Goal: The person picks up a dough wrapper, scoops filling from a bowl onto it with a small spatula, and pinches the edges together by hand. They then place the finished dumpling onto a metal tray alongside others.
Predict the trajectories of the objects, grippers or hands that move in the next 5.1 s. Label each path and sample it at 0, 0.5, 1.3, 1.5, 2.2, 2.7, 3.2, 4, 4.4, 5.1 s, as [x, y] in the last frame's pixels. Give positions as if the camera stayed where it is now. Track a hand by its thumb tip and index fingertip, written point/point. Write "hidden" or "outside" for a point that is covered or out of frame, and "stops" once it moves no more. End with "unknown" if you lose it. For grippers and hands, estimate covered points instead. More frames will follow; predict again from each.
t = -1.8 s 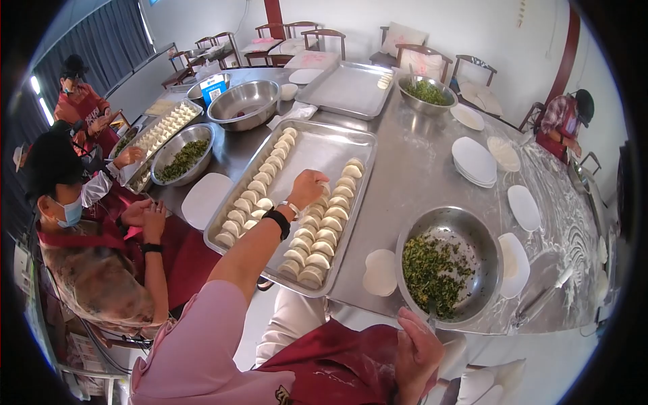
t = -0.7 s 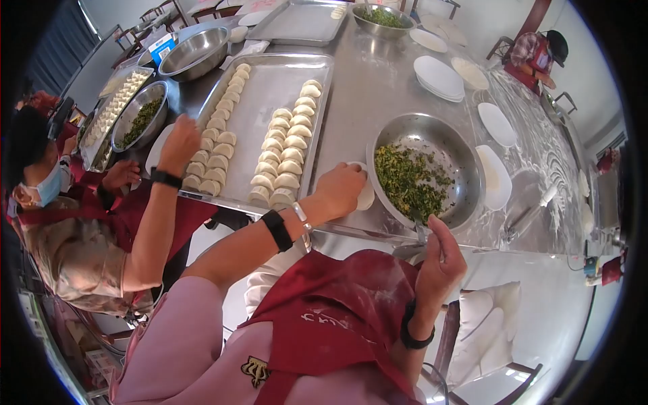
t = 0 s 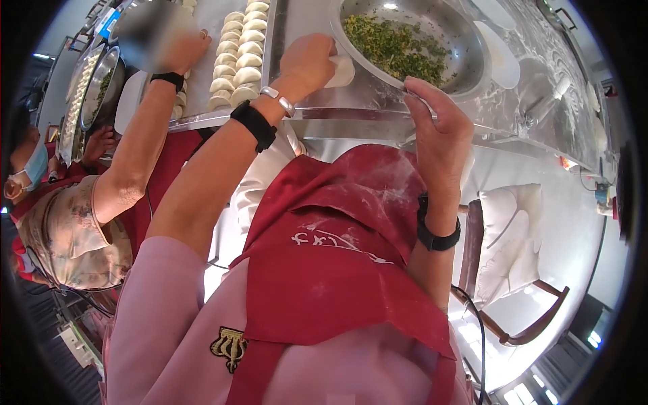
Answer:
round dough wrapper: [340, 71] [290, 65] [294, 36] [309, 6] [306, 3] outside outside outside outside outside
small metal spatula: [413, 91] [416, 86] [438, 43] [426, 46] [403, 51] [424, 33] [394, 43] [410, 60] stops
left hand: [327, 65]/[329, 59] [322, 68]/[310, 61] [293, 67]/[317, 57] [301, 40]/[324, 34] [300, 34]/[323, 28] outside outside [329, 10]/[361, 13] [325, 9]/[363, 14] [331, 6]/[369, 13]
right hand: [409, 100]/[412, 83] [410, 82]/[408, 71] [467, 26]/[464, 28] [443, 23]/[441, 26] [429, 37]/[424, 38] [458, 20]/[450, 21] [400, 32]/[396, 21] [447, 33]/[437, 34] [450, 37]/[440, 33] [453, 35]/[445, 33]

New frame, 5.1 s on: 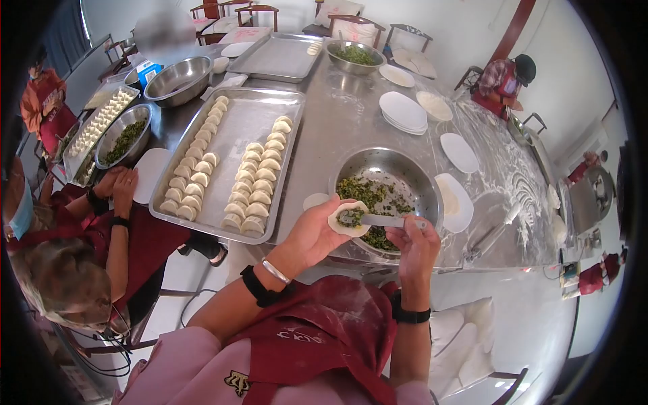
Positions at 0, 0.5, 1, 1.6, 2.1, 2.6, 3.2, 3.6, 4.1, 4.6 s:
round dough wrapper: [349, 219] [349, 216] [349, 224] [356, 245] [353, 244] [352, 234] [364, 245] [365, 250] [357, 250] [357, 255]
small metal spatula: [383, 221] [408, 219] [381, 252] hidden hidden hidden hidden hidden hidden hidden
left hand: [337, 195]/[359, 202] [336, 196]/[356, 200] [337, 204]/[355, 208] [348, 234]/[366, 226] [358, 249]/[367, 232] [344, 240]/[348, 219] [361, 254]/[368, 235] [357, 256]/[364, 238] [352, 256]/[359, 240] [350, 261]/[364, 245]
right hand: [411, 218]/[407, 214] [439, 224]/[434, 220] [389, 255]/[391, 244] [365, 257]/[366, 251] [362, 242]/[364, 234] [364, 247]/[373, 231] [370, 252]/[377, 243] [365, 256]/[376, 242] [363, 257]/[373, 243] [357, 262]/[362, 251]

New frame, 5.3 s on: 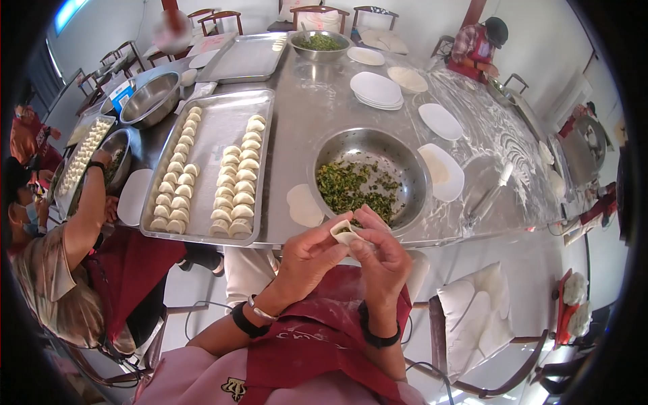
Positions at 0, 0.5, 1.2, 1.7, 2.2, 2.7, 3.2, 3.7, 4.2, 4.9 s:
round dough wrapper: [345, 233] [341, 235] [346, 248] [353, 250] [349, 266] [345, 252] [345, 253] [339, 252] [345, 261] [340, 267]
left hand: [344, 247]/[347, 218] [340, 245]/[347, 221] [344, 256]/[352, 217] [346, 254]/[348, 217] [350, 269]/[362, 237] [350, 260]/[357, 238] [351, 257]/[350, 229] [326, 239]/[347, 227] [328, 244]/[351, 234] [327, 250]/[350, 237]
right hand: [350, 239]/[355, 231] [349, 241]/[356, 220] [345, 246]/[354, 227] [350, 243]/[353, 236] [341, 265]/[346, 250] [339, 260]/[345, 241] [349, 258]/[354, 236] [350, 254]/[359, 231] [358, 259]/[365, 237] [354, 264]/[364, 239]

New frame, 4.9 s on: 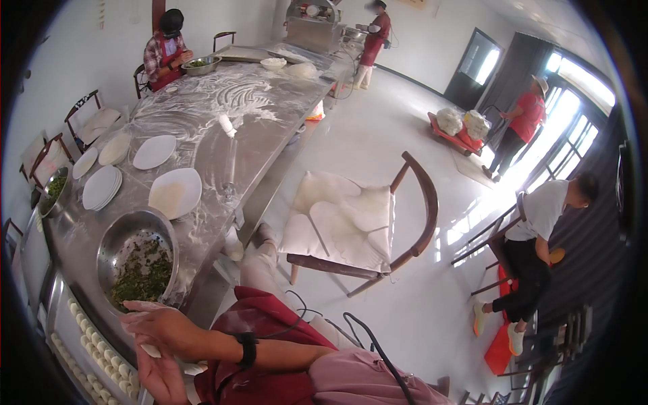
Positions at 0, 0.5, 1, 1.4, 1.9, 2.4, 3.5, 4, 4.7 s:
round dough wrapper: [151, 349] [151, 351] [136, 346] [139, 346] [137, 350] [145, 357] [152, 348] stops
left hand: [138, 348]/[138, 326] [137, 351]/[135, 327] [129, 354]/[124, 328] [131, 352]/[127, 324] [126, 355]/[128, 329] [129, 355]/[137, 336] [151, 353]/[147, 327] [160, 351]/[151, 328] [164, 357]/[164, 343]
right hand: [147, 342]/[131, 324] [146, 343]/[130, 327] [142, 349]/[124, 329] [138, 339]/[132, 332] [137, 351]/[125, 335] [147, 358]/[136, 350] [154, 345]/[152, 340] [156, 349]/[152, 344] [155, 351]/[147, 348]

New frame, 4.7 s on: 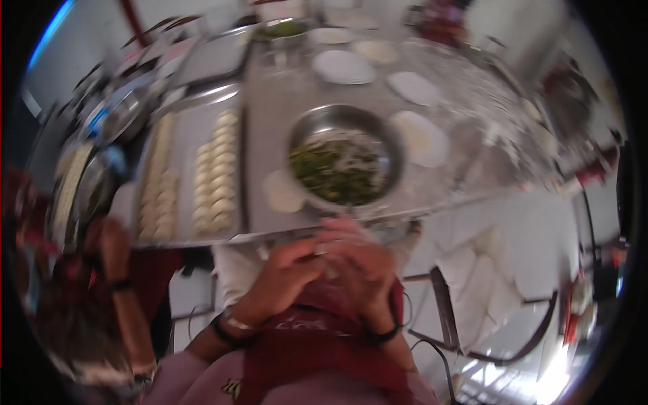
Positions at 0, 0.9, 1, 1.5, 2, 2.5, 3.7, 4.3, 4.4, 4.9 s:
round dough wrapper: [322, 249] [316, 263] [316, 262] [314, 252] [316, 249] [300, 250] [206, 139] [212, 140] [212, 140] [204, 140]
left hand: [319, 263]/[331, 252] [318, 262]/[328, 251] [320, 263]/[329, 245] [320, 257]/[327, 232] [298, 235]/[322, 223] [302, 249]/[312, 231] [203, 136]/[208, 132] [209, 138]/[212, 134] [208, 139]/[212, 134] [276, 178]/[279, 172]
right hand: [328, 257]/[326, 248] [310, 263]/[310, 244] [309, 266]/[310, 244] [311, 250]/[310, 234] [316, 243]/[318, 221] [329, 245]/[321, 222] [280, 240]/[282, 234] [283, 244]/[282, 236] [283, 246]/[283, 237] [278, 262]/[278, 252]

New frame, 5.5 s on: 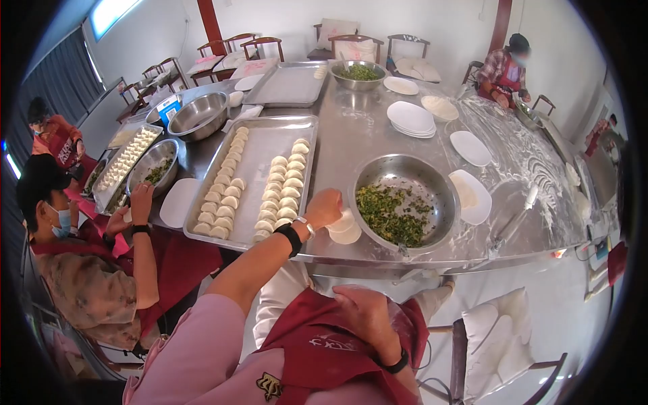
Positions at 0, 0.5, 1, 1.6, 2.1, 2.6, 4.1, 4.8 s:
round dough wrapper: [341, 220] [344, 227] [336, 230] [338, 268] [351, 250] [345, 226] [384, 193] [375, 213]
small metal spatula: [403, 251] [403, 251] [403, 251] [398, 250] [409, 227] [426, 211] [401, 212] [408, 224]
left hand: [336, 212]/[336, 205] [327, 224]/[334, 224] [333, 225]/[336, 219] [334, 264]/[343, 254] [345, 246]/[360, 239] [339, 220]/[352, 214] [373, 173]/[391, 174] [360, 194]/[380, 194]
right hand: [337, 299]/[338, 290] [339, 301]/[340, 294] [354, 291]/[354, 285] [395, 258]/[398, 241] [413, 222]/[413, 218] [438, 200]/[439, 201] [409, 214]/[410, 210] [424, 224]/[421, 219]

